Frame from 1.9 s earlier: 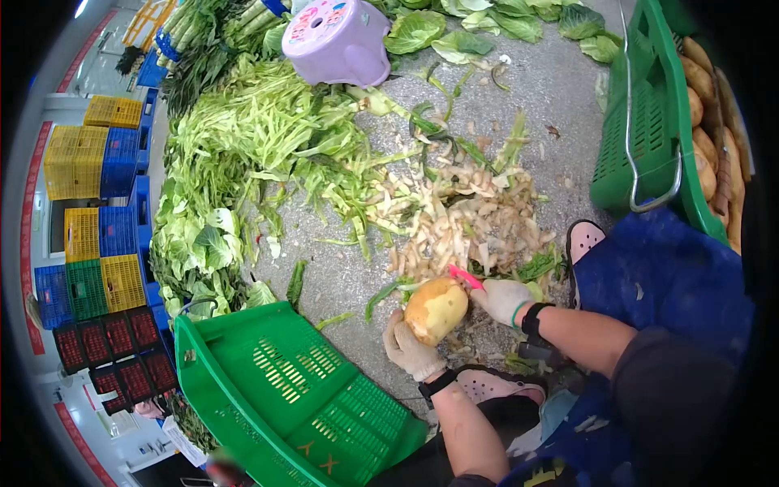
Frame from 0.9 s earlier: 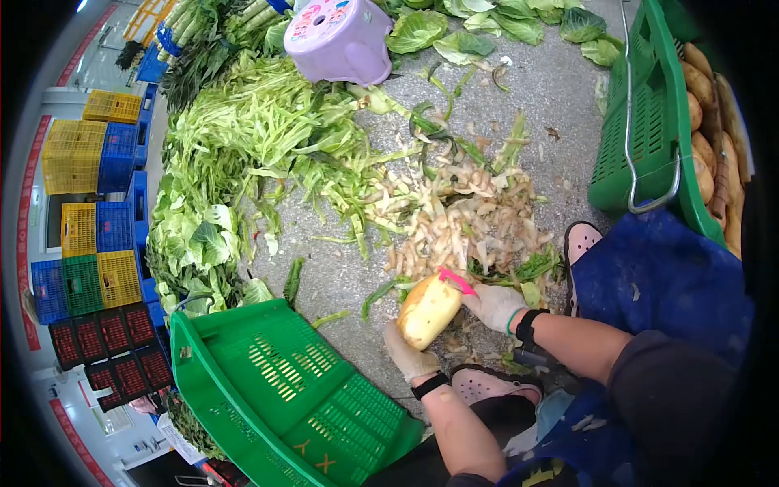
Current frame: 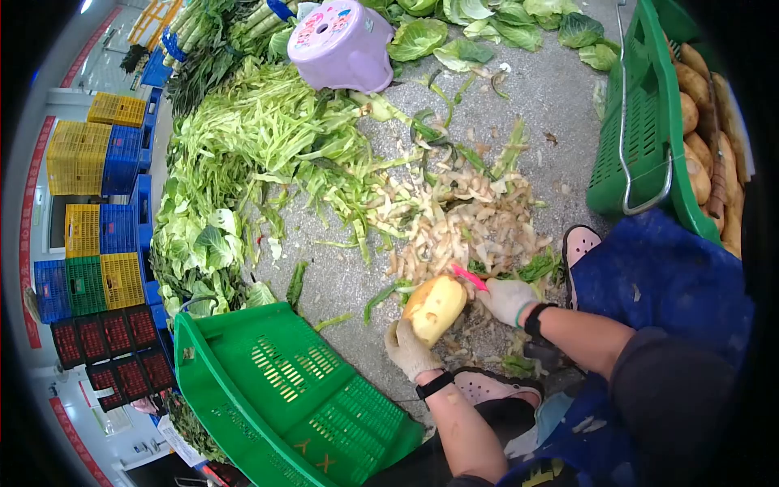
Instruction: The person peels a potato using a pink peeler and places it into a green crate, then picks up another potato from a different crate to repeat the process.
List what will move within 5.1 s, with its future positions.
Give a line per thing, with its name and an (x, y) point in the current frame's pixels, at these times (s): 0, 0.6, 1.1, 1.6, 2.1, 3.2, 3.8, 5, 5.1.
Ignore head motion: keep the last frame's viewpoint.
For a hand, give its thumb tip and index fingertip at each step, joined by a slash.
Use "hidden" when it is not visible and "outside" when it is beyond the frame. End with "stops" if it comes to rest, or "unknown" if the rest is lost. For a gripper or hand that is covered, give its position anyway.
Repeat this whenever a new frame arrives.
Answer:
large potato: (435, 309) (417, 315) (403, 321) (398, 318) (403, 315) (406, 320) (392, 312) (404, 319) (402, 321)
pink peeler: (470, 278) (441, 266) (437, 275) (368, 279) hidden (399, 266) (406, 362) (408, 314) (415, 275)
left hand: (403, 319)/(397, 316) (396, 330)/(400, 330) (383, 334)/(390, 318) (413, 314)/(403, 325) (418, 324)/(415, 307) (389, 324)/(404, 320) (373, 321)/(390, 310) (378, 335)/(392, 318) (375, 335)/(390, 318)
right hand: (472, 295)/(483, 299) (448, 281)/(460, 281) (448, 293)/(456, 290) (416, 284)/(425, 246) (470, 359)/(464, 358) (420, 271)/(417, 275) (428, 368)/(435, 360) (417, 309)/(434, 297) (427, 287)/(444, 276)

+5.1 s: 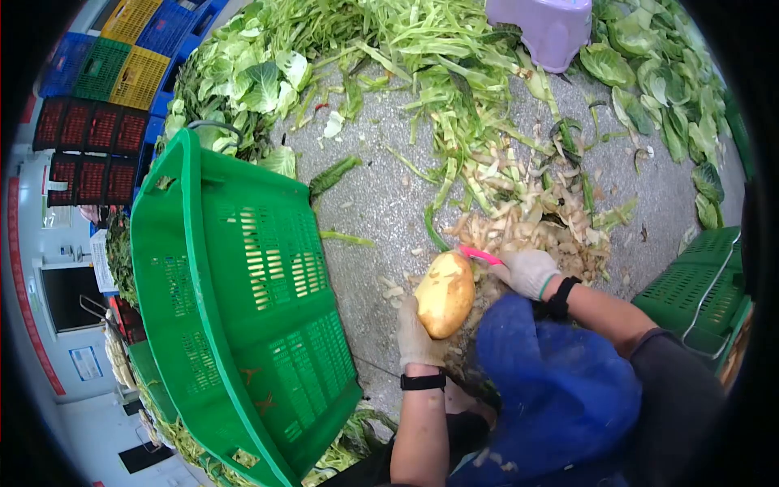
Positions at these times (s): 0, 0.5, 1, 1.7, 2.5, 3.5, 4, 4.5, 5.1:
large potato: (444, 295) (444, 292) (444, 293) (441, 291) (445, 289) (443, 289) (448, 288) (445, 288) (431, 286)
pink peeler: (481, 256) (459, 290) (483, 252) (455, 283) (456, 287) (462, 270) (475, 244) (482, 241) (467, 239)
left hand: (410, 292)/(429, 281) (409, 296)/(428, 285) (411, 299)/(423, 291) (402, 294)/(418, 283) (420, 298)/(420, 288) (408, 301)/(416, 291) (432, 300)/(419, 290) (426, 299)/(418, 290) (400, 290)/(423, 281)
right hand: (488, 276)/(503, 275) (474, 303)/(487, 296) (487, 277)/(499, 276) (468, 312)/(476, 311) (474, 295)/(487, 292) (477, 287)/(493, 281) (481, 262)/(497, 266) (485, 263)/(497, 266) (477, 263)/(490, 259)

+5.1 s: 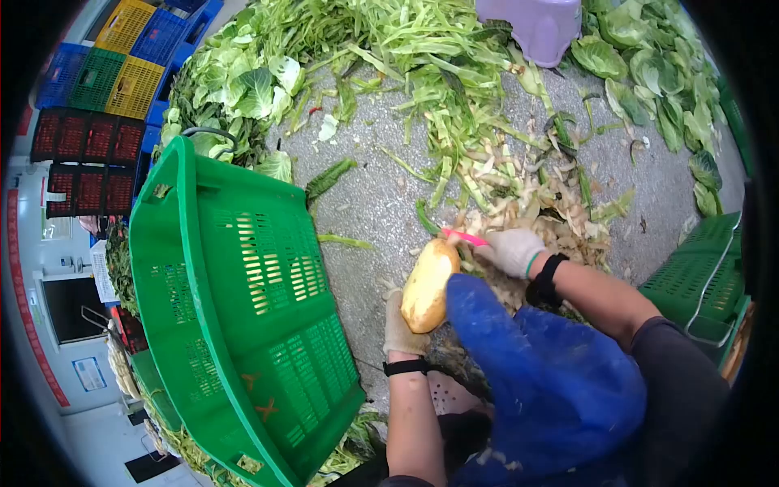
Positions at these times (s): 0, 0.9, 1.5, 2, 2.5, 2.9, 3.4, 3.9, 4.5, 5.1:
large potato: (430, 286) (422, 285) (419, 266) (428, 263) (434, 265) (441, 264) (437, 272) (438, 271) (434, 265) (433, 265)
pink peeler: (465, 237) (467, 231) (451, 194) (429, 251) (443, 243) (439, 263) (441, 252) (460, 216) (438, 246) (437, 262)
left hand: (399, 291)/(422, 280) (399, 289)/(388, 284) (428, 281)/(403, 264) (437, 290)/(414, 271) (448, 296)/(430, 275) (457, 291)/(429, 276) (444, 292)/(428, 276) (438, 292)/(433, 277) (445, 291)/(408, 273) (446, 289)/(410, 272)
right hand: (476, 261)/(489, 256) (473, 248)/(488, 250) (468, 221)/(478, 215) (453, 248)/(465, 240) (463, 261)/(478, 257) (464, 266)/(480, 260) (461, 265)/(473, 260) (465, 236)/(477, 238) (455, 257)/(471, 253) (464, 261)/(473, 252)

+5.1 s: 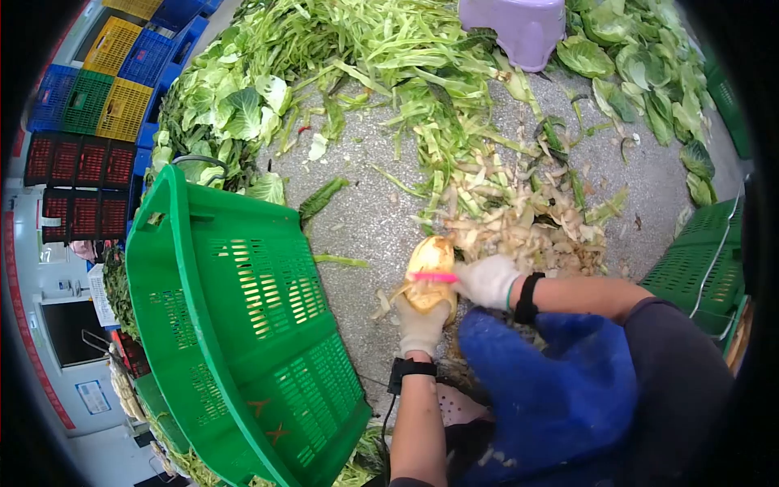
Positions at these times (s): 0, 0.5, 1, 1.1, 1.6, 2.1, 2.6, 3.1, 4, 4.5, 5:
pink peeler: (435, 278) (449, 229) (459, 231) (442, 246) (465, 238) (457, 234) (449, 239) (434, 246) (466, 242) (467, 271) (449, 243)
left hand: (445, 303)/(408, 288) (438, 303)/(405, 288) (452, 297)/(411, 288) (459, 296)/(413, 288) (449, 300)/(413, 288) (445, 301)/(412, 286) (448, 303)/(411, 287) (451, 300)/(401, 270) (449, 312)/(420, 268) (438, 282)/(417, 243) (435, 289)/(417, 258)
right hand: (461, 275)/(470, 265) (460, 251)/(472, 250) (465, 248)/(482, 252) (460, 261)/(477, 262) (470, 256)/(484, 263) (464, 253)/(477, 258) (459, 257)/(473, 260) (453, 262)/(465, 260) (472, 260)/(481, 264) (470, 283)/(485, 301) (461, 267)/(474, 272)

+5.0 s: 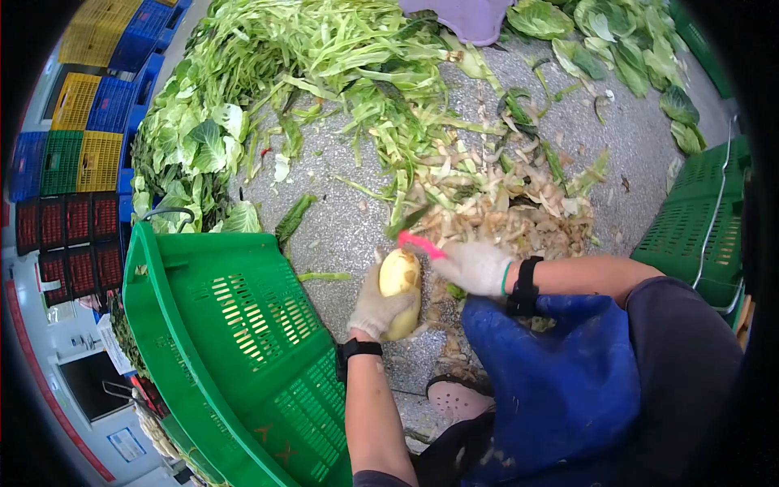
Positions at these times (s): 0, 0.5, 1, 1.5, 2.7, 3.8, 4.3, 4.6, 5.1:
large potato: (399, 292) (421, 304) (433, 306) (425, 301) (440, 300) (410, 320) (419, 325) (417, 314) (422, 310)
pink peeler: (421, 245) (434, 256) (437, 276) (447, 263) (458, 258) (417, 276) (435, 291) (438, 281) (434, 273)
left hand: (415, 294)/(394, 264) (437, 303)/(404, 280) (449, 315)/(414, 301) (438, 308)/(404, 301) (445, 310)/(418, 298) (433, 320)/(401, 313) (428, 323)/(391, 311) (428, 318)/(400, 314) (429, 321)/(402, 314)
right hand: (437, 269)/(453, 270) (442, 268)/(457, 265) (457, 290)/(468, 283) (452, 281)/(467, 283) (469, 283)/(481, 279) (435, 300)/(449, 304) (440, 306)/(461, 308) (445, 301)/(463, 305) (443, 293)/(456, 288)

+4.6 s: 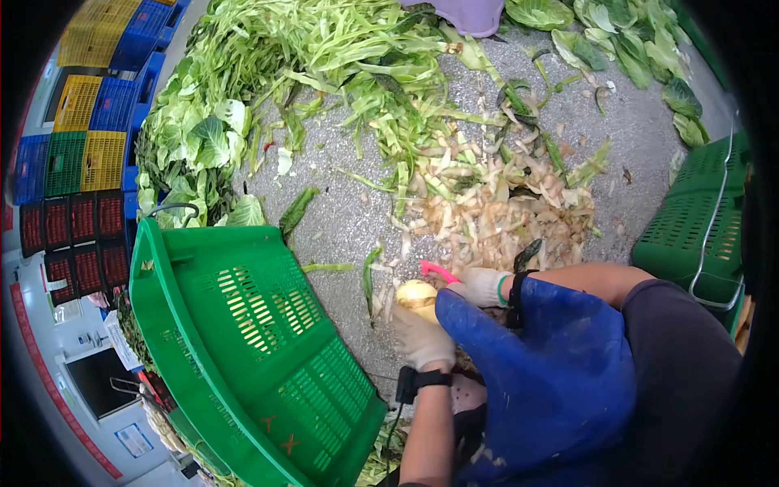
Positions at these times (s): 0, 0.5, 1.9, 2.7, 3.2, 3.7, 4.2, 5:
large potato: (419, 304) (423, 300) (397, 268) (406, 293) (417, 289) stops
pink peeler: (439, 272) (435, 263) (412, 230) (407, 270) (430, 249) (424, 285) (416, 282) (414, 279)
left hand: (429, 308)/(402, 304) (430, 311)/(404, 303) (394, 293)/(389, 275) (399, 310)/(392, 294) (418, 312)/(387, 298) (403, 306)/(391, 294) (405, 302)/(393, 295) (417, 308)/(386, 302)
right hand: (446, 291)/(464, 295) (443, 284)/(457, 278) (423, 248)/(419, 238) (431, 281)/(444, 270) (447, 279)/(457, 267) (449, 282)/(452, 284) (444, 283)/(456, 273) (442, 279)/(455, 272)

